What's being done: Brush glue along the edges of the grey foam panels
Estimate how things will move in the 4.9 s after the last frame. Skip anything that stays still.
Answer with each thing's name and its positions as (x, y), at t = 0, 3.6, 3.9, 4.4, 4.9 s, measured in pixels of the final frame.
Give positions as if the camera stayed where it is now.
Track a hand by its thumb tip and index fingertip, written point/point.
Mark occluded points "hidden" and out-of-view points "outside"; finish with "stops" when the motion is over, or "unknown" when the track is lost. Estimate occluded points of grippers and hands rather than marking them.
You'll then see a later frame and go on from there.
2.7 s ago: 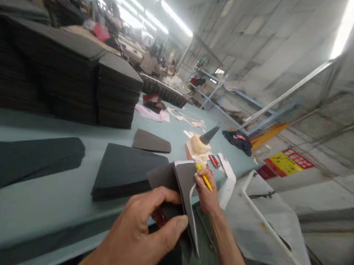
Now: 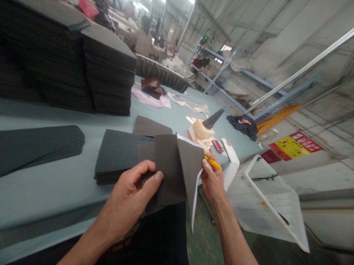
yellow-handled glue brush: (211, 161) (233, 147) (240, 152) (236, 149) (228, 141)
grey foam panel with white edges: (191, 168) (198, 141) (209, 143) (208, 142) (196, 138)
small bunch of grey foam panels: (165, 169) (108, 92) (138, 112) (157, 124) (153, 125)
left hand: (166, 171)/(160, 181) (89, 96)/(78, 91) unknown
right hand: (203, 159)/(204, 157) (220, 140)/(229, 145) (229, 144)/(237, 149) (225, 140)/(235, 148) (217, 134)/(226, 140)

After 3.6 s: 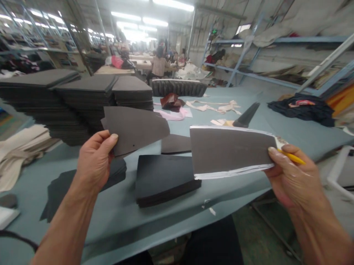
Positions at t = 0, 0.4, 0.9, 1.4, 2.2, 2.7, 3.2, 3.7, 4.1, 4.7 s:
yellow-handled glue brush: (289, 155) (307, 159) (297, 154) (278, 147) (253, 143) (267, 155) (267, 145) (246, 144) (226, 156) (218, 166)
grey foam panel with white edges: (232, 152) (249, 151) (248, 149) (229, 147) (190, 154) (157, 157) (154, 144) (170, 140) (171, 156) (172, 166)
small bunch of grey foam panels: (134, 129) (160, 135) (181, 140) (178, 140) stops
right hand: (264, 148)/(282, 151) (280, 149)/(299, 154) (272, 145)/(294, 151) (256, 139)/(274, 144) (236, 136)/(245, 140) (241, 146)/(251, 153) (225, 150)/(245, 151) (217, 145)/(232, 148) (203, 155)/(217, 155) (199, 166)/(212, 167)

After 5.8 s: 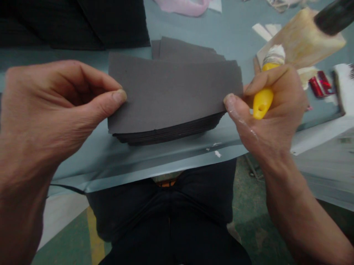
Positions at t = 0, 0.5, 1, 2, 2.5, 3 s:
yellow-handled glue brush: (268, 83) (265, 82) (260, 89) (251, 90) stops
grey foam panel with white edges: (174, 93) (171, 94) (171, 98) stops
right hand: (224, 101)/(243, 100) (223, 98)/(242, 99) (220, 105)/(240, 104) (215, 103)/(237, 99) stops

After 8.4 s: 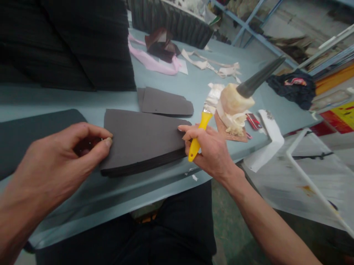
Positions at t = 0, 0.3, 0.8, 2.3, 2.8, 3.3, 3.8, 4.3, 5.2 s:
yellow-handled glue brush: (204, 123) (201, 122) (199, 124) (189, 122) (225, 122) (209, 109) (193, 100) (193, 97) (266, 77)
grey foam panel with a small hole: hidden hidden hidden hidden hidden hidden (164, 102) (164, 94) (182, 91)
left hand: (106, 141)/(103, 138) (105, 143)/(105, 140) (148, 143)/(143, 133) (147, 140)/(141, 132) (148, 141)/(139, 134) (142, 142)/(136, 134) (145, 145)/(139, 134) (146, 142)/(143, 132) (139, 135)/(140, 128)
right hand: (190, 141)/(183, 142) (189, 142)/(181, 142) (187, 141)/(181, 141) (168, 138)/(170, 135) (205, 127)/(208, 126) (194, 119)/(195, 114) (181, 115)/(183, 109) (186, 108)/(184, 107) (226, 98)/(226, 93)

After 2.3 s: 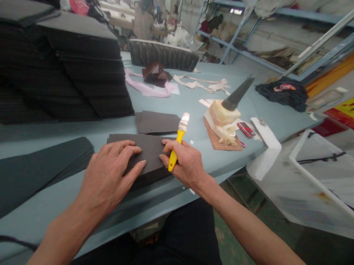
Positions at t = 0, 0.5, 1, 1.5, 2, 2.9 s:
yellow-handled glue brush: (179, 140) (212, 136) (199, 125) (186, 117) (185, 115) (232, 101)
grey foam panel with a small hole: hidden hidden hidden (160, 122) (160, 116) (168, 117)
left hand: (142, 160)/(139, 152) (142, 161)/(137, 155) (138, 161)/(134, 154) (141, 163)/(136, 154) (141, 161)/(140, 153) (134, 156)/(137, 150)
right hand: (162, 155)/(163, 153) (195, 142)/(198, 141) (187, 135)/(188, 130) (177, 131)/(177, 126) (180, 125)/(178, 124) (206, 118)/(204, 115)

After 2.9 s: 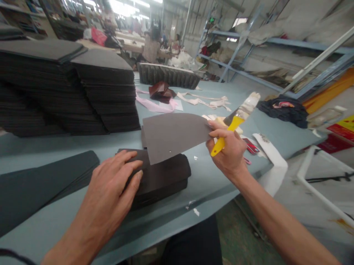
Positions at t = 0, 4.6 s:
yellow-handled glue brush: (235, 124) (280, 256)
grey foam panel with a small hole: (175, 135) (178, 184)
left hand: (141, 175)/(143, 167) (190, 212)/(187, 217)
right hand: (211, 137)/(209, 135) (278, 251)/(263, 241)

